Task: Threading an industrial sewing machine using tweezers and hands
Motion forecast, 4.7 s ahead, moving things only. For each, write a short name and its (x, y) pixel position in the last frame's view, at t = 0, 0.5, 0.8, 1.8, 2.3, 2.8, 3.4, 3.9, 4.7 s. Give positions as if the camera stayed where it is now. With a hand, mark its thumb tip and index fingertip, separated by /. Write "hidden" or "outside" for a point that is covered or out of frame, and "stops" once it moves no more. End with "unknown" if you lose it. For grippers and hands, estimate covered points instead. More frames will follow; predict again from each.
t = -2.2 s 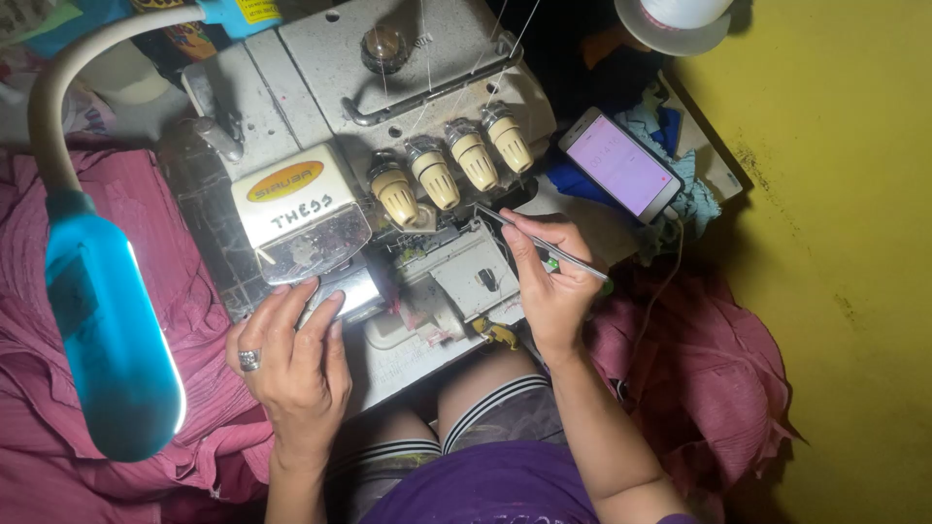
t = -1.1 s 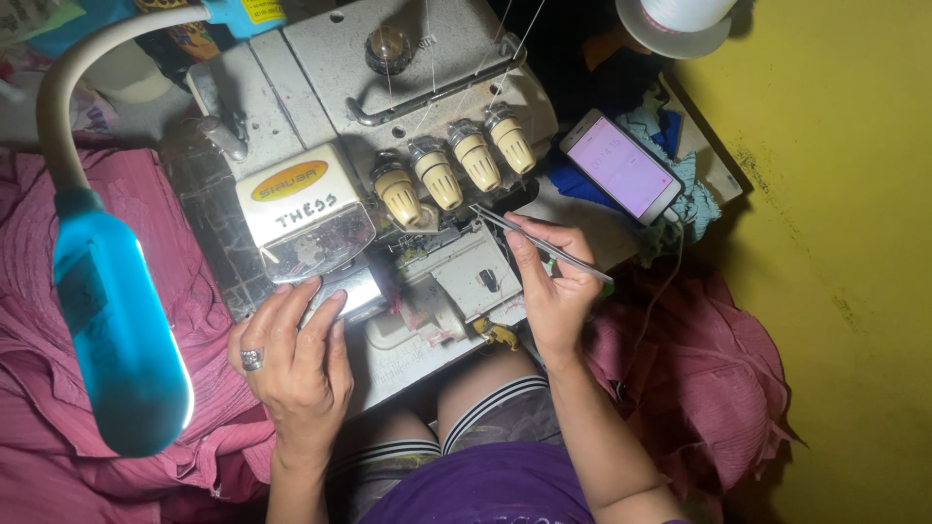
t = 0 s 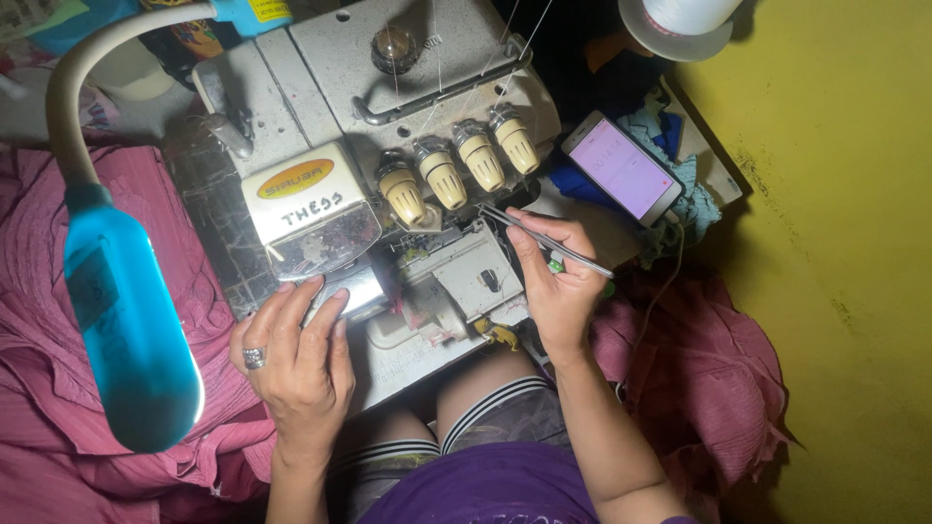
metal tweezers: (548, 242) (550, 246) (579, 272) (506, 266) (570, 376) (539, 336) (566, 318) (556, 330) (525, 344)
white thread: hidden hidden hidden hidden hidden hidden (486, 354) (456, 317) (451, 311)
left hand: (334, 317)/(343, 298) (333, 318)/(342, 298) (361, 339)/(367, 318) (430, 345)/(441, 326) (488, 344)/(506, 319) (507, 387)/(505, 389) (493, 428)/(498, 429) (482, 360)/(487, 355) (457, 354)/(473, 301)
right hand: (514, 230)/(523, 223) (517, 234)/(528, 229) (529, 269)/(539, 262) (477, 256)/(478, 255) (556, 391)/(549, 392) (515, 328)/(515, 328) (547, 305)/(543, 310) (553, 318)/(511, 335) (494, 334)/(501, 364)

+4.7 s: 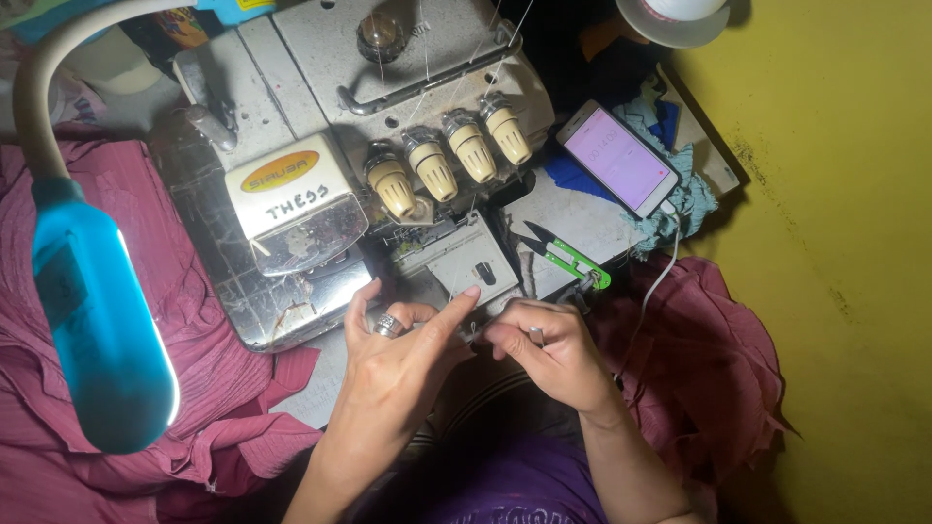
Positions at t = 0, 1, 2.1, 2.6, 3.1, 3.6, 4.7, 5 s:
metal tweezers: (521, 335) (530, 331) (529, 333) (543, 334) (535, 332) (542, 331) (546, 336) (552, 333)
left hand: (452, 346)/(467, 292) (452, 346)/(463, 294) (462, 336)/(459, 343) (475, 342)/(479, 325) (468, 334)/(456, 344) (478, 343)/(479, 313) (474, 343)/(459, 353) (469, 342)/(466, 350)
right hand: (490, 326)/(497, 356) (486, 328)/(492, 350) (489, 332)/(486, 350) (491, 344)/(493, 335) (532, 318)/(495, 331) (491, 339)/(493, 335) (492, 345)/(496, 342) (494, 350)/(495, 336)

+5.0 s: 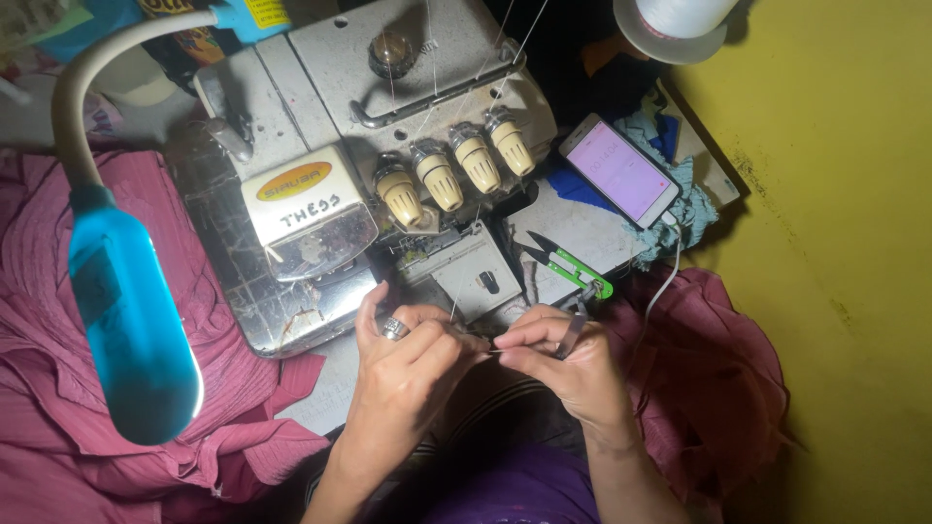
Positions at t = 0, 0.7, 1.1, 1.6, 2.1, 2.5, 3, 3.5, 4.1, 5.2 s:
metal tweezers: (553, 341) (611, 321) (597, 329) (591, 325) (720, 291) (548, 246) (556, 235) (548, 242) stops
white thread: (453, 310) (450, 303) (455, 309) (457, 309) (557, 203) hidden hidden hidden hidden hidden
left hand: (472, 349)/(469, 356) (457, 332)/(458, 342) (464, 338)/(470, 343) (468, 340)/(477, 344) (395, 320)/(383, 279) (399, 315)/(365, 268) (398, 305)/(370, 262) (405, 308)/(373, 263) stops
right hand: (496, 357)/(497, 343) (586, 335)/(589, 315) (565, 343)/(572, 325) (556, 339)/(567, 326) (703, 271)/(709, 302) (525, 236)/(533, 237) (528, 228)/(542, 233) (521, 227)/(531, 230) (517, 232)/(525, 231) (522, 234)/(533, 236)

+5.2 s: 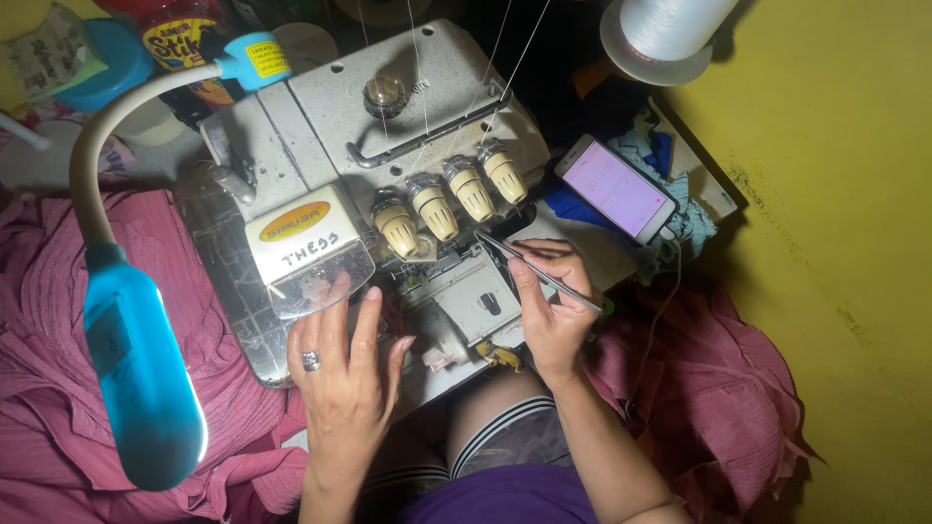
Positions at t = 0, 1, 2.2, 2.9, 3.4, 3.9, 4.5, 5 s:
right hand: (515, 260)/(526, 262) (516, 263)/(527, 265) (513, 259)/(524, 257) (516, 255)/(523, 255) (503, 253)/(511, 250) stops

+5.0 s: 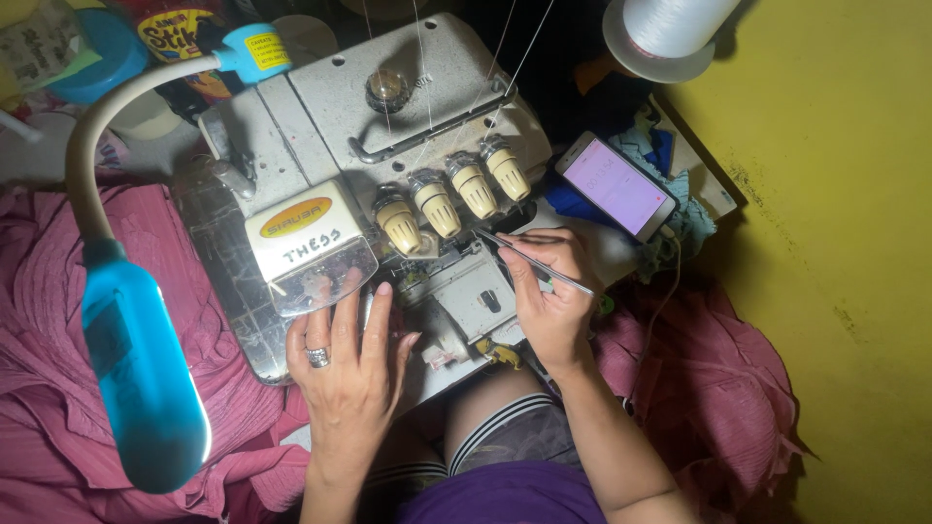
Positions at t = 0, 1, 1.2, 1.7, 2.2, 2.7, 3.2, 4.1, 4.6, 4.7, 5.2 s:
metal tweezers: (536, 263) (536, 269) (534, 279) (526, 271) (527, 273) (526, 274) (528, 275) (587, 322) (539, 294) (536, 289) (537, 281)
left hand: (415, 330)/(384, 288) (412, 330)/(384, 287) (412, 328)/(386, 288) (413, 329)/(386, 289) (414, 329)/(385, 288) (413, 329)/(386, 287) (413, 329)/(386, 287) (462, 359)/(466, 331) (413, 372)/(421, 370) stops
right hand: (505, 250)/(514, 248) (512, 258)/(524, 258) (509, 268)/(520, 266) (499, 256)/(509, 257) (500, 258)/(507, 261) (498, 258)/(506, 256) (497, 261)/(506, 262) (542, 330)/(549, 324) (514, 283)/(528, 284) (513, 278)/(528, 279) (512, 271)/(528, 271)

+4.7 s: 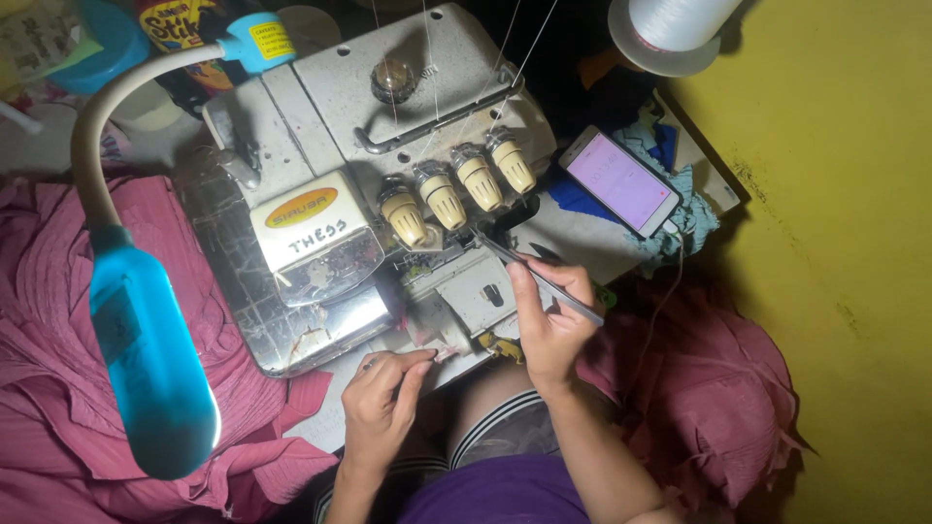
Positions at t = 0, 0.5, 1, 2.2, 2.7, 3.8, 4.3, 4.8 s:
right hand: (517, 269)/(532, 269) (516, 261)/(532, 262) (511, 256)/(524, 256) (511, 261)/(524, 258) (504, 257)/(518, 262) (511, 261)/(523, 263) (513, 260)/(524, 258) (505, 259)/(514, 255)

